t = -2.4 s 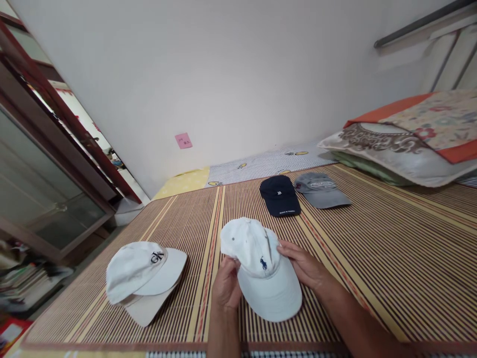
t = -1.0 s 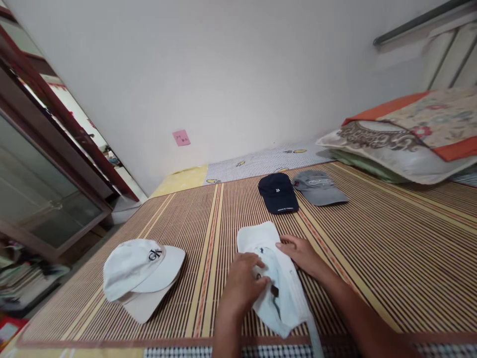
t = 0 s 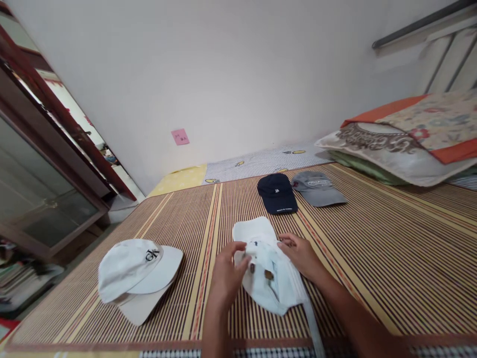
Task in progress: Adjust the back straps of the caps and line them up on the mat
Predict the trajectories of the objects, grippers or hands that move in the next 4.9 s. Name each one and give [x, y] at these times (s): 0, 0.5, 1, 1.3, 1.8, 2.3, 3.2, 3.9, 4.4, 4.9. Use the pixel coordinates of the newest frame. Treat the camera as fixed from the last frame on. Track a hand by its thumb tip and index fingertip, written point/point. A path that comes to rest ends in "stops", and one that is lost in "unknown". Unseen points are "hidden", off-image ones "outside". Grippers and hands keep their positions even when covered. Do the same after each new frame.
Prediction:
white cap with blue polo logo and brass buckle: [268, 266] [265, 263] [257, 259] [256, 259] [255, 248] [254, 247] [251, 248] [257, 249] stops
left hand: [248, 258]/[248, 247] [247, 272]/[253, 268] [240, 257]/[245, 254] [246, 258]/[250, 256] [276, 268]/[271, 262] [271, 252]/[265, 262] [264, 246]/[259, 249] [269, 245]/[265, 248] stops
right hand: [279, 243]/[277, 239] [281, 239]/[279, 244] [278, 242]/[273, 232] [271, 248]/[268, 236] [273, 248]/[269, 240] [272, 251]/[267, 241] [271, 255]/[275, 255] [274, 249]/[279, 259] stops

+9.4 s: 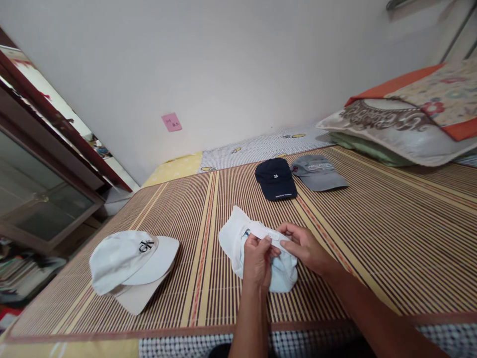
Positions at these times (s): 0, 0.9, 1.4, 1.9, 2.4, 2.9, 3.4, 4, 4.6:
white cap with blue polo logo and brass buckle: [258, 237] [266, 241] [257, 235] [257, 235] [258, 235] [257, 236] [257, 236] [267, 255] [260, 248]
left hand: [274, 234]/[268, 234] [266, 228]/[264, 238] [271, 230]/[269, 238] [269, 231]/[268, 239] [269, 232]/[268, 237] [269, 235]/[267, 239] [270, 235]/[270, 241] [263, 230]/[263, 234] [245, 266]/[254, 265]
right hand: [278, 242]/[276, 240] [274, 233]/[278, 242] [275, 242]/[276, 241] [276, 243]/[275, 241] [276, 241]/[276, 240] [275, 243]/[275, 241] [276, 243]/[276, 241] [278, 236]/[279, 236] [283, 231]/[285, 234]

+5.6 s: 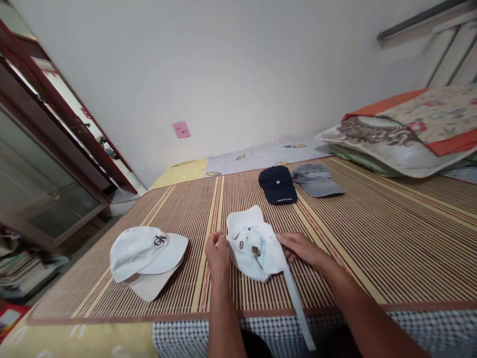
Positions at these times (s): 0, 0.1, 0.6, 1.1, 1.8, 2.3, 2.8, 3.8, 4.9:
white cap with blue polo logo and brass buckle: [256, 246] [255, 245] [261, 242] [259, 246] [261, 248] [261, 248] [258, 247] [267, 237] [264, 237]
left hand: [221, 236]/[223, 233] [226, 235]/[226, 234] [238, 241]/[242, 231] [229, 233]/[232, 228] [235, 279]/[239, 283] unknown
right hand: [275, 237]/[279, 248] [274, 231]/[274, 231] [261, 246]/[253, 251] [261, 239]/[252, 238] [298, 302]/[294, 306] [292, 317]/[276, 311] [268, 257]/[269, 261] [263, 213]/[267, 225] [251, 229]/[256, 236]

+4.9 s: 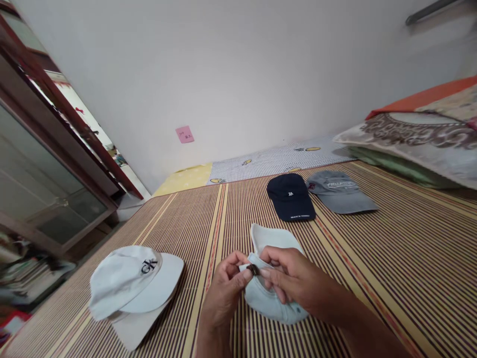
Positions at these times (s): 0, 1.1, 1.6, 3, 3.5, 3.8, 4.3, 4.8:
white cap with blue polo logo and brass buckle: [275, 274] [276, 277] [278, 277] [282, 283] [282, 282] [283, 283] [283, 280] [282, 278]
left hand: [251, 272]/[250, 270] [253, 273]/[251, 276] [254, 278]/[256, 286] [260, 283]/[261, 291] [258, 281]/[260, 291] [261, 284]/[263, 294] [254, 275]/[255, 286] [250, 273]/[251, 282]
right hand: [257, 271]/[265, 282] [265, 269]/[275, 284] [264, 281]/[279, 296] [271, 295]/[287, 308] [276, 295]/[281, 296] [272, 297]/[280, 302] [285, 277]/[281, 276] [289, 278]/[297, 289]

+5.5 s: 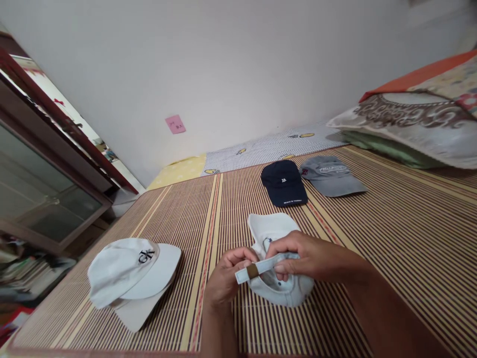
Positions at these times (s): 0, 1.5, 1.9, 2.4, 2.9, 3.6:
left hand: [250, 260]/[256, 270] [260, 259]/[258, 268] [257, 255]/[252, 264] [261, 258]/[256, 266] [238, 239]/[258, 257] [251, 257]/[254, 255]
right hand: [274, 275]/[276, 279] [264, 272]/[278, 289] [276, 258]/[284, 268] [275, 266]/[282, 274] [275, 260]/[278, 270] [291, 270]/[286, 262]

